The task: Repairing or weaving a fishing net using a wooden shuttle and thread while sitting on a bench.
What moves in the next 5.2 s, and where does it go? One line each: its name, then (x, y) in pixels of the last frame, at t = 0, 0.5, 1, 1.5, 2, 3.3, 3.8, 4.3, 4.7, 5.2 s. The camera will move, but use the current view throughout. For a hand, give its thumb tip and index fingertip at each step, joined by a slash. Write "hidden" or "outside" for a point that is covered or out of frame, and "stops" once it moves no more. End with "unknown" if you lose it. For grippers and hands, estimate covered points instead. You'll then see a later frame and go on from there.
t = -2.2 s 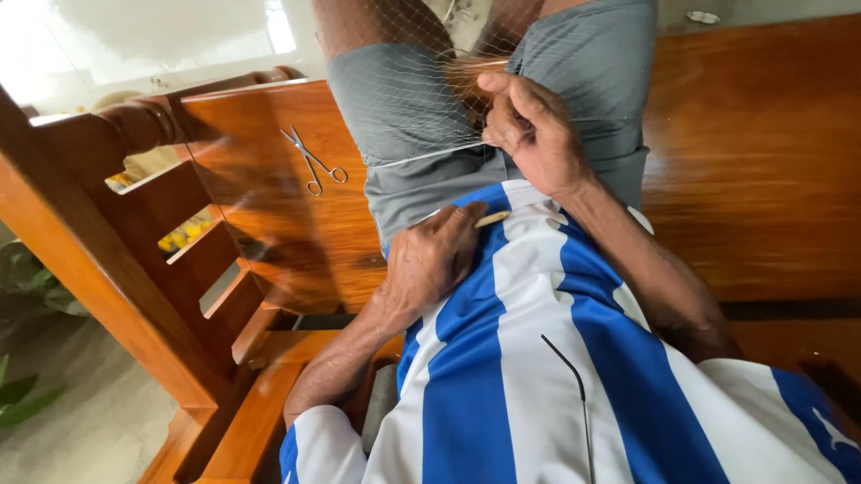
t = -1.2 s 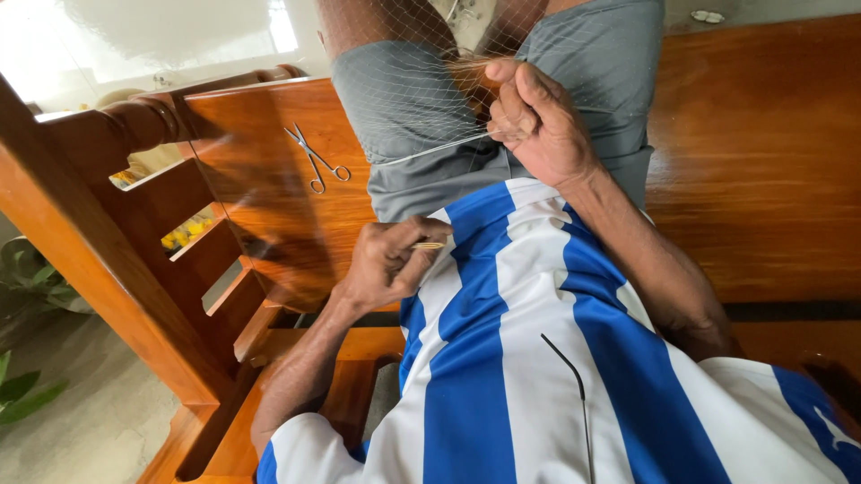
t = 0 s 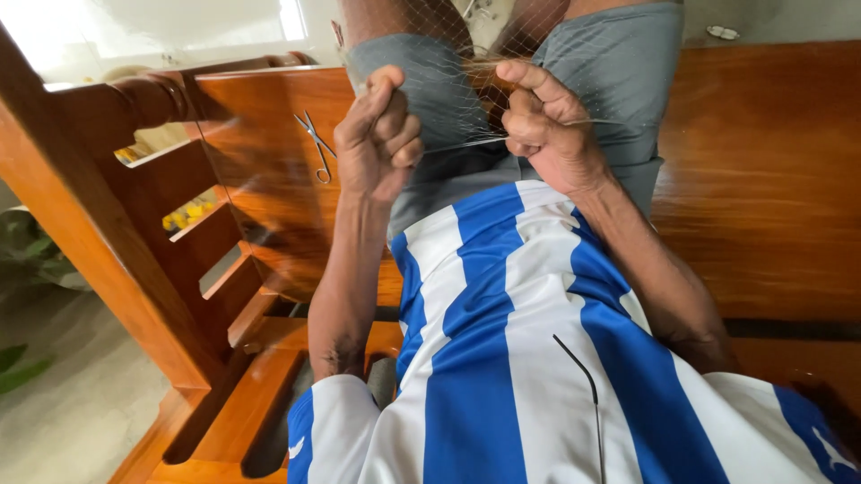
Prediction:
wooden netting shuttle: (366, 91) (343, 97) (520, 268) (483, 246) (451, 227) (639, 172) (457, 141) (455, 134) (468, 128) (497, 117)
fine mesh fishing net: (460, 86) (449, 86) (449, 89) (454, 83) (447, 83) (439, 87) (434, 79) (430, 82) (441, 76) (446, 64)
left hand: (383, 82)/(397, 80) (370, 93)/(382, 91) (515, 265)/(536, 264) (437, 213)/(454, 219) (456, 230)/(472, 236) (639, 179)/(616, 156) (435, 146)/(448, 121) (436, 142)/(447, 125) (447, 148)/(459, 122) (469, 128)/(479, 96)
right hand: (513, 123)/(499, 72) (512, 123)/(491, 80) (521, 130)/(497, 82) (543, 86)/(505, 65) (545, 76)/(510, 52) (541, 112)/(514, 76) (521, 117)/(496, 76) stops

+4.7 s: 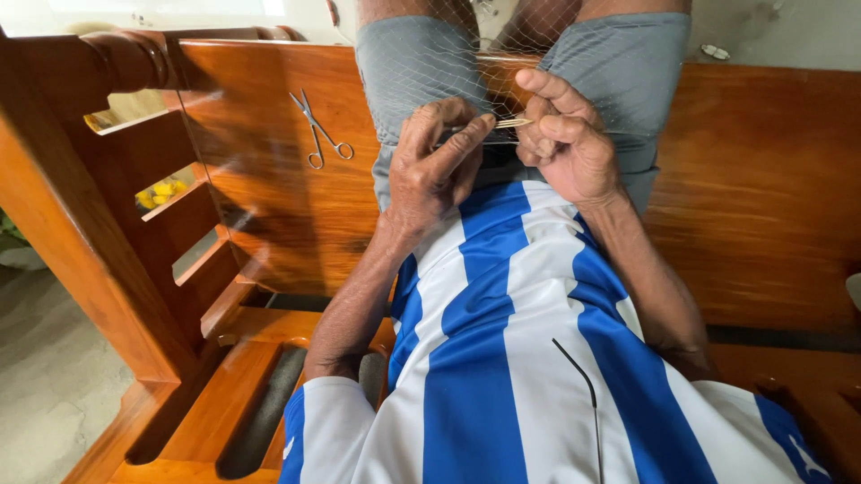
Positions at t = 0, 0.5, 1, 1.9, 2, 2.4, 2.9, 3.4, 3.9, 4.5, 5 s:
wooden netting shuttle: (495, 124) (527, 115) (580, 92) outside (436, 31) (424, 140) (412, 243) (485, 247) (494, 246) (491, 241) (413, 187)
fine mesh fishing net: (464, 67) (471, 55) (485, 39) (482, 74) (479, 75) (469, 76) (467, 71) (463, 75) (460, 84) (464, 75) (464, 77)
left hand: (471, 142)/(487, 117) (495, 123)/(512, 91) (597, 138)/(574, 92) outside/(437, 10) (418, 33)/(427, 47) (408, 205)/(408, 170) (424, 259)/(441, 250) (495, 251)/(515, 247) (505, 257)/(514, 252) (488, 256)/(511, 236) (424, 197)/(432, 163)
right hand: (543, 124)/(519, 78) (544, 121)/(518, 78) (583, 141)/(530, 62) (565, 97)/(526, 77) (565, 93)/(524, 75) (563, 90)/(520, 77) (552, 88)/(526, 78) (549, 77)/(531, 69) (532, 115)/(501, 124) (508, 160)/(514, 81) (522, 161)/(541, 68)

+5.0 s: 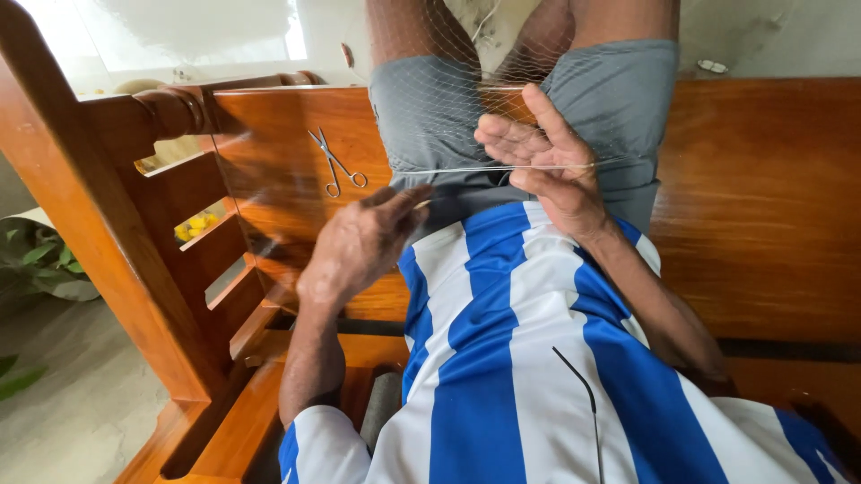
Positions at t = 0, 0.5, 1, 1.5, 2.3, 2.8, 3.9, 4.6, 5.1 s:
wooden netting shuttle: (417, 206) (491, 321) (477, 244) (462, 166) (475, 151) (523, 121) hidden (525, 215) (474, 168)
fine mesh fishing net: (457, 105) (451, 107) (454, 108) (450, 105) (455, 99) (459, 81) (453, 110) stops
left hand: (427, 214)/(434, 184) (469, 327)/(517, 325) (441, 223)/(458, 190) (456, 173)/(453, 169) (467, 157)/(465, 154) (516, 132)/(515, 122) (379, 105)/(398, 89) (516, 215)/(527, 194) (462, 173)/(468, 167)
right hand: (515, 177)/(527, 93) (519, 166)/(528, 87) (506, 158)/(531, 84) (505, 169)/(526, 104) (505, 167)/(530, 98) (509, 172)/(525, 108) (555, 142)/(521, 106) (529, 155)/(519, 120) (533, 146)/(528, 112)

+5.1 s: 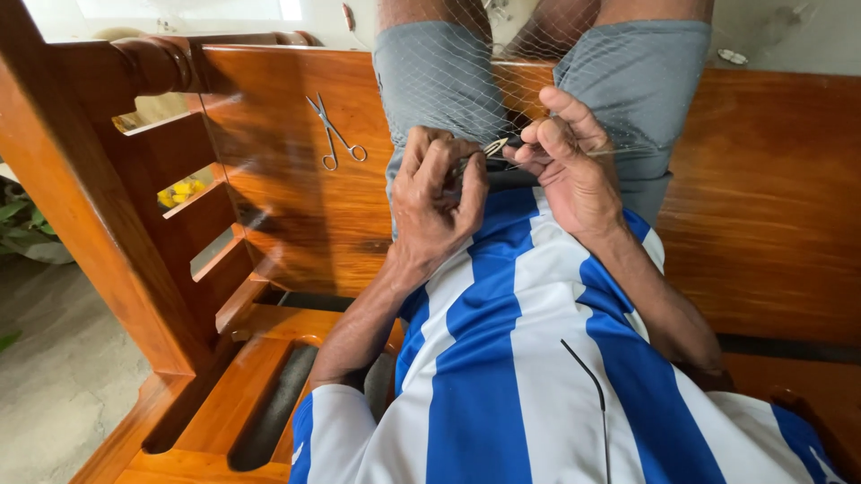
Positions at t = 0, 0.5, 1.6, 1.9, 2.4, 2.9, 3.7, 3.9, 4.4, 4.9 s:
wooden netting shuttle: (487, 151) (500, 151) (522, 123) (521, 127) (433, 126) (444, 160) (423, 101) (380, 81) (489, 162) hidden
fine mesh fishing net: (468, 83) (472, 87) (463, 53) (475, 45) (476, 74) (476, 77) (490, 77) (481, 79) (472, 69) (472, 85)
left hand: (474, 155)/(481, 150) (488, 151)/(489, 155) (512, 128)/(517, 119) (536, 126)/(542, 118) (458, 141)/(461, 119) (490, 167)/(500, 181) (462, 112)/(484, 112) (420, 77)/(440, 80) (542, 179)/(547, 188) (401, 167)/(409, 181)
right hand: (547, 132)/(544, 94) (546, 135)/(544, 91) (527, 111)/(515, 89) (526, 119)/(520, 93) (568, 98)/(530, 77) (570, 97)/(530, 76) (568, 97)/(523, 87) (568, 97)/(524, 86) (568, 96)/(528, 87) (567, 87)/(534, 83)

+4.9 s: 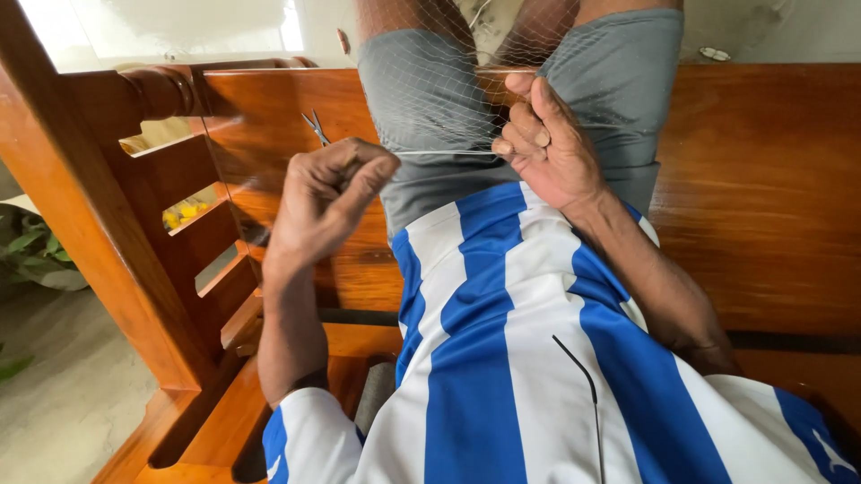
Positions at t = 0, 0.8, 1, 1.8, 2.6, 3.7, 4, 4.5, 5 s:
fine mesh fishing net: (452, 89) (448, 88) (455, 83) (453, 55) (487, 90) (461, 101) (474, 119) (470, 128) (470, 133)
left hand: (386, 167)/(395, 181) (399, 217)/(409, 217) (387, 223)/(399, 224) (559, 129)/(527, 151) (429, 113)/(492, 57) unknown
right hand: (542, 86)/(510, 84) (542, 81)/(514, 82) (543, 75)/(519, 78) (582, 71)/(517, 64) (533, 127)/(509, 62) (521, 146)/(509, 66) (523, 143)/(509, 62) (514, 145)/(511, 64) (513, 151)/(509, 64)

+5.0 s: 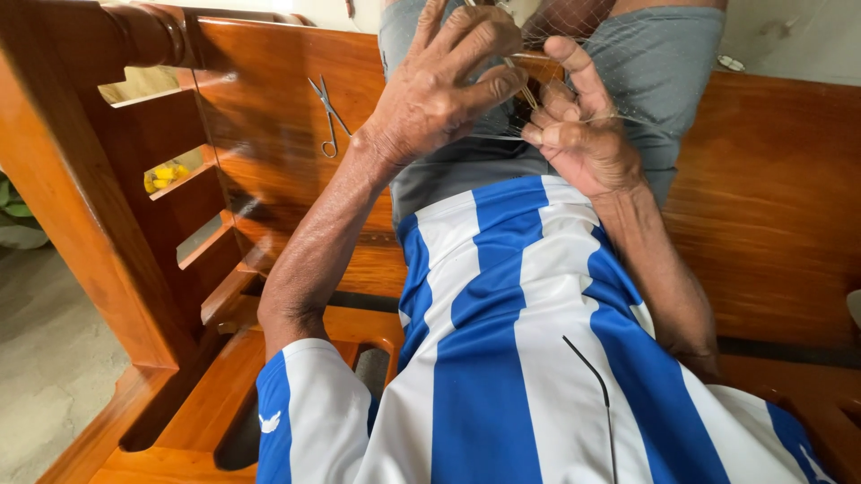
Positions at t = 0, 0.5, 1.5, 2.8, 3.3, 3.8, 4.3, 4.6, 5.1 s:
wooden netting shuttle: (517, 78) (526, 99) (508, 275) (457, 185) (446, 200) (484, 222) (494, 233) (446, 140) (488, 121)
fine mesh fishing net: (500, 114) (504, 113) (486, 71) (481, 67) (478, 72) (478, 66) (474, 69) (475, 65) (481, 59)
left hand: (515, 72)/(514, 75) (512, 86)/(531, 90) (500, 236)/(514, 219) (504, 216)/(514, 203) (497, 228)/(504, 221) (501, 229)/(512, 233) (500, 229)/(518, 219) (437, 161)/(434, 119) (484, 120)/(469, 111)
right hand: (545, 138)/(552, 43) (544, 139)/(548, 50) (578, 99)/(567, 62) (557, 96)/(529, 100) (531, 122)/(511, 135) (547, 93)/(554, 118) (549, 91)/(529, 97) (553, 83)/(529, 96) (573, 69)/(540, 75)

